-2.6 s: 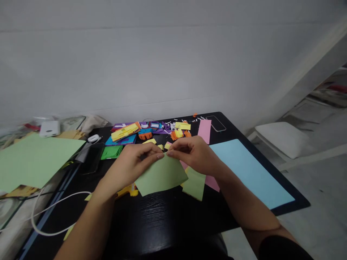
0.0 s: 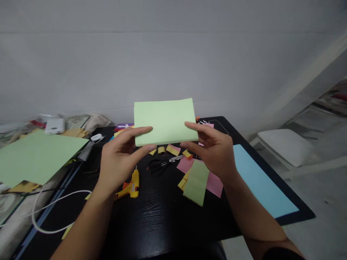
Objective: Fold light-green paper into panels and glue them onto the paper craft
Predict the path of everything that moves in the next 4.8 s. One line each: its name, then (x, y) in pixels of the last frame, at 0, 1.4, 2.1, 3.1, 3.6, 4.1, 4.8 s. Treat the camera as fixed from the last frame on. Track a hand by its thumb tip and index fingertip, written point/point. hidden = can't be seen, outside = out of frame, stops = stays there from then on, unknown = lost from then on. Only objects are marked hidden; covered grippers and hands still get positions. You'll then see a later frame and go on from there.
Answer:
light-green folded paper sheet: (165, 122) (169, 141) (176, 173) (175, 154) stops
left hand: (156, 146)/(150, 128) (176, 162)/(183, 157) (153, 151)/(160, 144) (152, 143)/(148, 144) (157, 145)/(156, 142) (159, 146)/(160, 143) (158, 145)/(160, 143)
right hand: (180, 145)/(185, 123) (177, 141)/(179, 131) (174, 153)/(171, 150) (219, 127)/(183, 131) (179, 147)/(179, 137) (178, 148)/(178, 141) (178, 148)/(177, 141)

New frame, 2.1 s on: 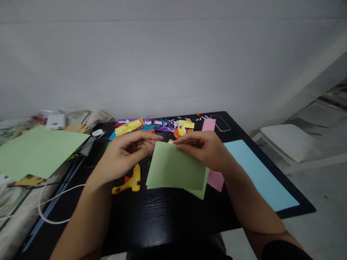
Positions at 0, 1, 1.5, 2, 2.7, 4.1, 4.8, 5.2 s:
light-green folded paper sheet: (177, 167) (176, 148) (173, 146) (174, 145) (175, 146) (180, 142) (178, 141) (166, 174)
left hand: (154, 145)/(161, 138) (153, 137)/(149, 138) (158, 139)/(157, 136) (160, 140)/(161, 138) (159, 139)/(161, 137) (151, 137)/(153, 142) (149, 135)/(149, 135) (156, 144)/(162, 144)
right hand: (175, 147)/(172, 144) (223, 119)/(184, 125) (180, 142)/(180, 131) (179, 142)/(179, 135) (180, 142)/(178, 135) (184, 138)/(182, 131) (186, 147)/(181, 133) (255, 192)/(172, 155)

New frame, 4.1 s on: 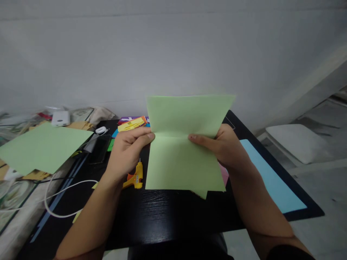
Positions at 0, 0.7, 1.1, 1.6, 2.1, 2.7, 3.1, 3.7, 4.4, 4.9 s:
light-green folded paper sheet: (184, 140) (182, 139) (169, 173) (164, 180) (164, 172) (168, 153) (171, 156) (169, 154) (169, 154) (168, 158)
left hand: (155, 135)/(156, 140) (153, 132)/(152, 133) (160, 142)/(166, 142) (162, 149)/(161, 149) (163, 153)/(165, 153) (160, 153)/(162, 152) (162, 153)/(169, 148) (162, 152)/(163, 151) (164, 150)/(162, 143) (162, 147)/(162, 144)
right hand: (189, 137)/(186, 130) (191, 145)/(185, 131) (268, 196)/(177, 154) (163, 173)/(166, 141) (173, 156)/(172, 151) (174, 147)/(175, 139) (177, 148)/(172, 144) (171, 154)/(168, 147) (173, 151)/(171, 147) (170, 152)/(168, 148)

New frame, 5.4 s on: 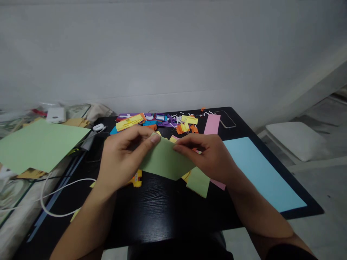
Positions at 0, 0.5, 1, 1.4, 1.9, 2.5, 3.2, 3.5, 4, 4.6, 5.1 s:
light-green folded paper sheet: (167, 158) (156, 143) (161, 147) (170, 146) (167, 152) (165, 152) (168, 133) (173, 135) (173, 135) (175, 133) (175, 139)
left hand: (156, 137)/(157, 139) (137, 121)/(136, 123) (148, 126)/(146, 129) (161, 138)/(153, 129) (164, 139)/(161, 139) (153, 133)/(157, 137) (140, 122)/(135, 118) (146, 130)/(140, 121) (146, 132)/(142, 122) (147, 131)/(143, 123) (146, 136)/(130, 122)
right hand: (173, 147)/(172, 149) (187, 134)/(189, 140) (179, 141)/(179, 132) (180, 137)/(177, 127) (175, 141)/(172, 139) (179, 136)/(173, 129) (197, 122)/(205, 121) (194, 128)/(198, 118) (197, 129)/(200, 117) (197, 127)/(199, 117) (199, 127)/(204, 115)

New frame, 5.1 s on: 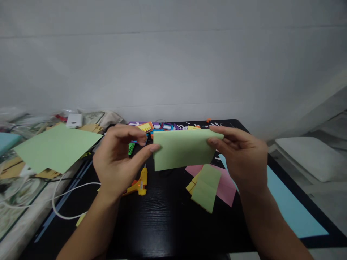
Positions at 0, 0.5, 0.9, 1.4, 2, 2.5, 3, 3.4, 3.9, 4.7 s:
light-green folded paper sheet: (184, 149) (176, 145) (180, 160) (180, 159) (183, 162) (183, 159) (183, 163) (180, 160) (182, 160) (183, 170)
left hand: (159, 145)/(148, 133) (160, 142)/(156, 136) (174, 152)/(174, 147) (175, 151)/(178, 148) (176, 150)/(178, 150) (172, 148)/(173, 148) (177, 152)/(170, 145) (175, 151)/(172, 146) (174, 150)/(177, 148) (177, 152)/(174, 148)
right hand: (207, 138)/(211, 128) (196, 142)/(199, 131) (190, 156)/(179, 147) (187, 154)/(181, 149) (188, 154)/(181, 149) (188, 151)/(183, 147) (188, 149)/(182, 148) (184, 155)/(179, 148) (186, 156)/(180, 150) (183, 153)/(182, 149)

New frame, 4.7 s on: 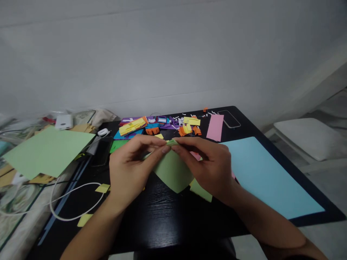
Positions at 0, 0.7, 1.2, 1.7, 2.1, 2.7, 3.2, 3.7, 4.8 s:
light-green folded paper sheet: (174, 166) (175, 174) (175, 175) (174, 168) (175, 161) (176, 150) (175, 161) (176, 170) (178, 173)
left hand: (168, 147)/(164, 143) (170, 148)/(168, 142) (169, 149)/(172, 145) (167, 148)/(170, 143) (166, 146)/(166, 141) (156, 137)/(153, 133) (166, 145)/(166, 136) (167, 147)/(170, 144) (169, 147)/(172, 141)
right hand: (174, 147)/(172, 143) (175, 148)/(174, 146) (177, 145)/(175, 145) (177, 146)/(173, 142) (174, 151)/(175, 140) (179, 147)/(177, 140) (179, 148)/(173, 143) (173, 151)/(168, 150) (177, 142)/(175, 143)

